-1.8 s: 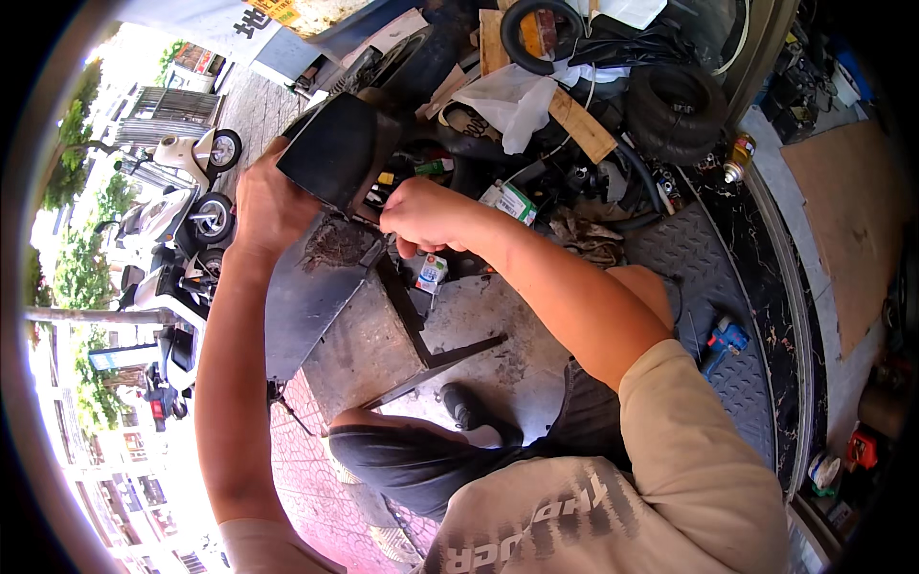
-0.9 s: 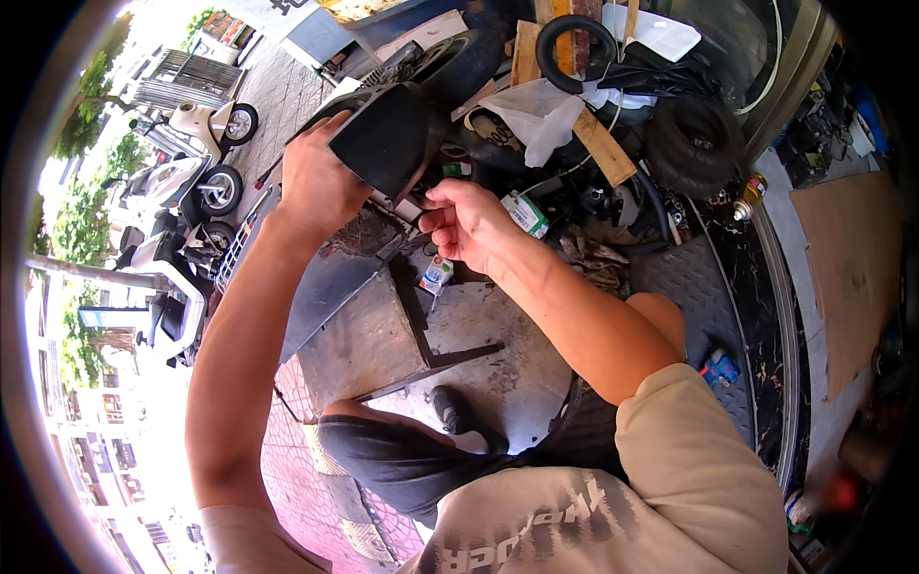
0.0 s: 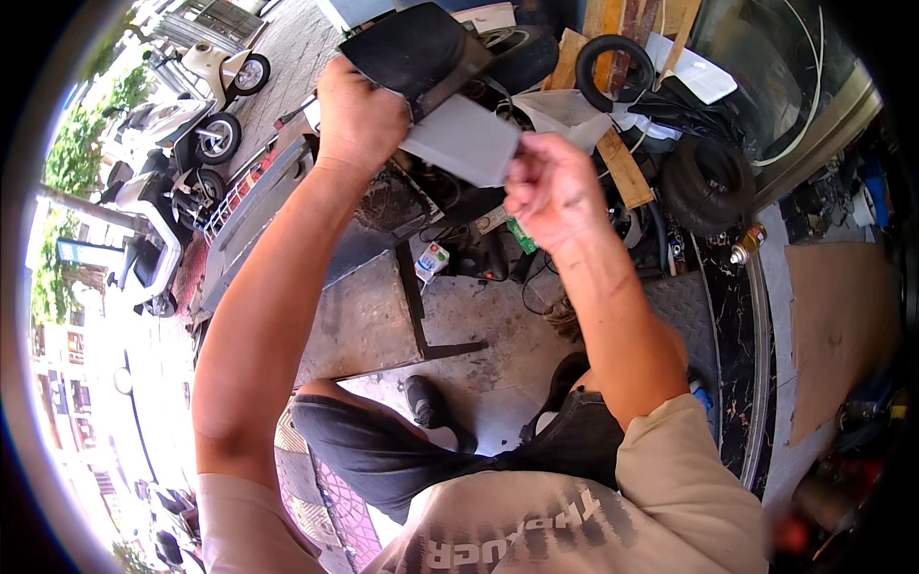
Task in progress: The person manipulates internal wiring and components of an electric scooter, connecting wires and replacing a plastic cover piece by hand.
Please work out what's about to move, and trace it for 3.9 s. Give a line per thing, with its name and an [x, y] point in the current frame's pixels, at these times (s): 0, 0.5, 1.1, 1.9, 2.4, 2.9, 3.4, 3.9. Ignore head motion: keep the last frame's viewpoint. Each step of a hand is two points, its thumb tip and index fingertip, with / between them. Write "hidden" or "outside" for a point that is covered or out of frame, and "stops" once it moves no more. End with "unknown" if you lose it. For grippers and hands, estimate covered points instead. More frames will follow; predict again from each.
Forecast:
black plastic scooter cover: [416, 57] [480, 154] [434, 80] [444, 102] [455, 116] stops
gray controller box with wire harness: [462, 141] [512, 236] [484, 223] hidden hidden hidden [461, 283] [462, 257]
black cable with yellow connector: hidden hidden hidden [493, 198] [482, 237] [481, 231] [493, 206] [506, 179]
left hand: [419, 60]/[426, 42] [448, 182]/[480, 193] [483, 259]/[490, 254] [498, 205]/[484, 199] [488, 248]/[484, 251] [520, 258]/[473, 222] [534, 280]/[495, 259] [486, 265]/[487, 261]
right hand: [530, 133]/[520, 150] [506, 225]/[540, 236] [501, 221]/[495, 127] [505, 210]/[487, 135] [459, 210]/[467, 212] [445, 181]/[440, 183] [456, 150]/[463, 164] [519, 165]/[496, 155]

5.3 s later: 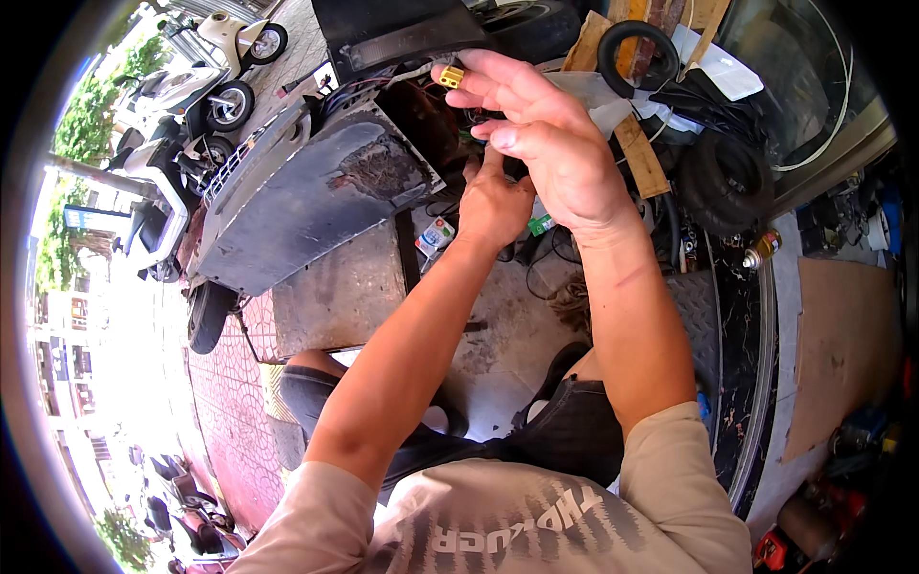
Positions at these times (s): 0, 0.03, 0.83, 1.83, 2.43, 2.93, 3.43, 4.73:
black plastic scooter cover: [395, 32] [390, 29] [408, 1] [383, 12] stops
black cable with yellow connector: [451, 76] [446, 72] [443, 197] hidden hidden hidden hidden hidden
bundle of red and black wires: [439, 177] [439, 177] [439, 177] [464, 101] [463, 99] [475, 94] [461, 133] [490, 133]
left hand: [536, 176]/[494, 128] [533, 179]/[495, 130] outside/[395, 9] [449, 49]/[445, 39] [462, 56]/[450, 41] [472, 152]/[479, 140] [479, 155]/[496, 165] [513, 149]/[509, 152]
right hand: [509, 128]/[468, 59] [501, 131]/[465, 57] [478, 152]/[459, 131] [475, 126]/[484, 111] [474, 108]/[484, 103] [509, 79]/[511, 93] [508, 135]/[495, 142] [494, 92]/[497, 109]

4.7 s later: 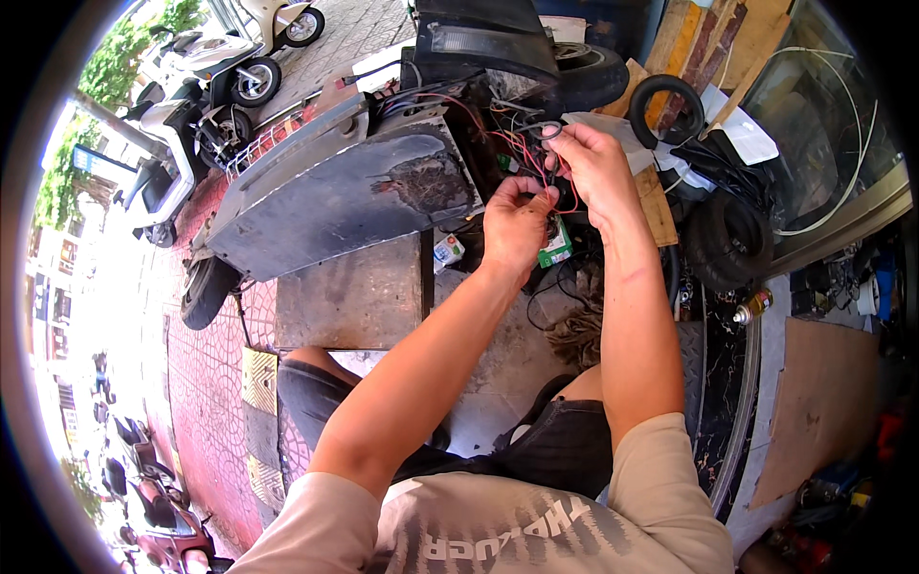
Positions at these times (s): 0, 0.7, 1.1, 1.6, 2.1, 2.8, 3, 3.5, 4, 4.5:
left hand: [552, 187]/[547, 188] [532, 194]/[538, 199] [532, 195]/[538, 198] [533, 199]/[539, 201] [541, 194]/[545, 197] [528, 198]/[533, 198] [527, 203]/[532, 199] [532, 200]/[537, 199] [535, 200]/[537, 195] [539, 187]/[513, 162]
right hand: [548, 130]/[546, 146] [556, 160]/[548, 166] [558, 165]/[553, 173] [562, 168]/[559, 176] [593, 160]/[582, 158] [589, 159]/[584, 156] [592, 155]/[586, 147] [588, 160]/[574, 145] [566, 167]/[555, 155] [581, 158]/[569, 146]

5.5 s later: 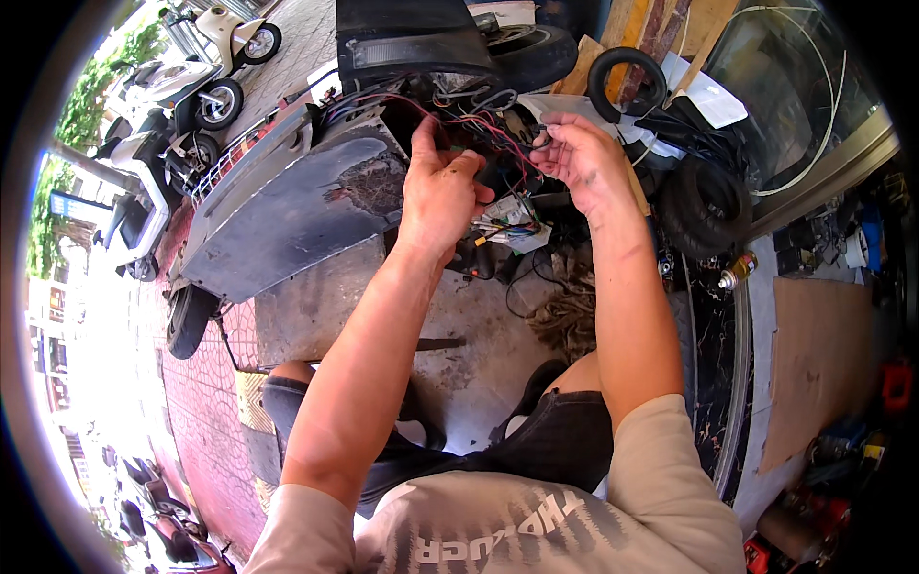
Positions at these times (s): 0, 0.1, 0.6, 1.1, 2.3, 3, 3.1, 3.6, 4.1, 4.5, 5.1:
bundle of red and black wires: [497, 136] [495, 135] [487, 143] [492, 154] [485, 168] [482, 155] [480, 155] [479, 154] [478, 158] [477, 160] [469, 150]
left hand: [471, 153]/[435, 123] [466, 157]/[444, 135] [456, 182]/[441, 158] [490, 179]/[499, 167] [496, 200]/[490, 195] [506, 185]/[507, 187] [499, 181]/[505, 186] [486, 178]/[498, 187] [497, 189]/[497, 194] [494, 189]/[499, 196] [468, 173]/[481, 192]
right hand: [554, 127]/[543, 121] [554, 126]/[543, 120] [545, 129]/[534, 120] [548, 146]/[533, 132] [542, 153]/[534, 144] [528, 150]/[526, 152] [526, 151]/[523, 153] [513, 171]/[507, 169] [513, 175]/[511, 180] [510, 175]/[507, 179] [506, 167]/[508, 157]

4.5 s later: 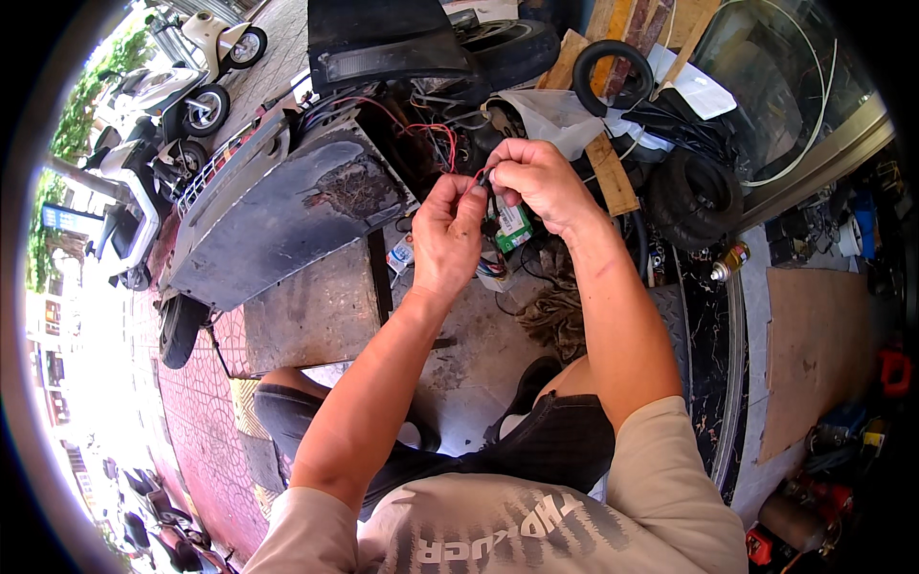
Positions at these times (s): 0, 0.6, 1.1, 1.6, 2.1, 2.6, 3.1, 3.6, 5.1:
left hand: [477, 187]/[483, 195] [450, 171]/[463, 191] [477, 176]/[486, 193] [492, 190]/[484, 199] [484, 192]/[479, 199] [458, 167]/[473, 187] [483, 181]/[479, 192] [486, 199]/[479, 199] [469, 165]/[484, 172]
right hand: [493, 173]/[490, 177] [488, 165]/[489, 154] [510, 157]/[506, 152] [501, 185]/[498, 179] [496, 171]/[498, 172] [493, 152]/[489, 154] [491, 176]/[484, 170] [461, 191]/[481, 192] [485, 189]/[491, 198]

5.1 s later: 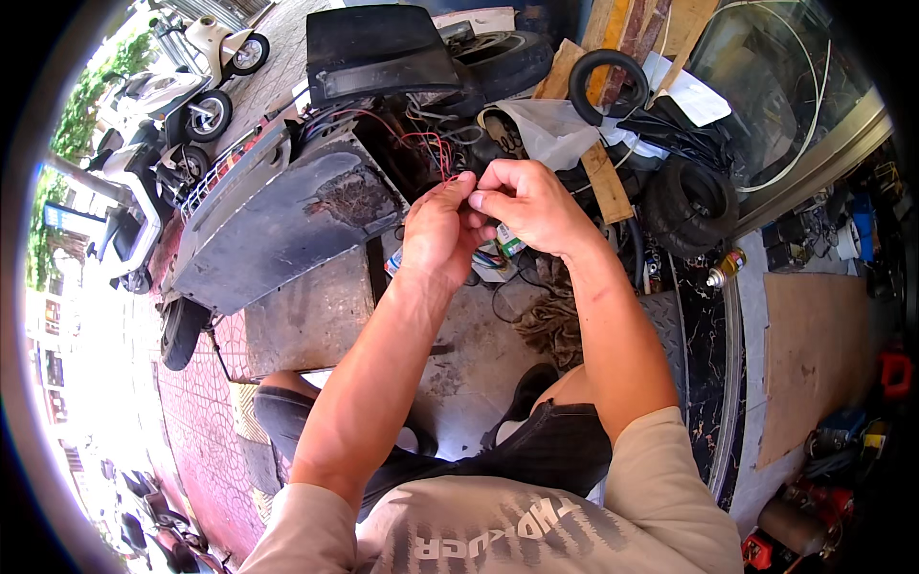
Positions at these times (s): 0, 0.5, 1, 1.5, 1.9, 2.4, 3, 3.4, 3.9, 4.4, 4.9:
left hand: [463, 175]/[477, 182] [450, 163]/[471, 189] [462, 187]/[477, 186] [472, 189]/[477, 167] [465, 182]/[478, 175] [490, 191]/[493, 197] [474, 182]/[479, 192] [445, 161]/[476, 194] stops
right hand: [478, 199]/[484, 208] [495, 228]/[506, 229] [543, 156]/[541, 170] [484, 177]/[481, 188] [484, 195]/[478, 193] [529, 174]/[529, 164] [508, 174]/[501, 168] [475, 176]/[468, 175] [465, 188]/[458, 191] [477, 183]/[482, 179] [489, 177]/[495, 174]

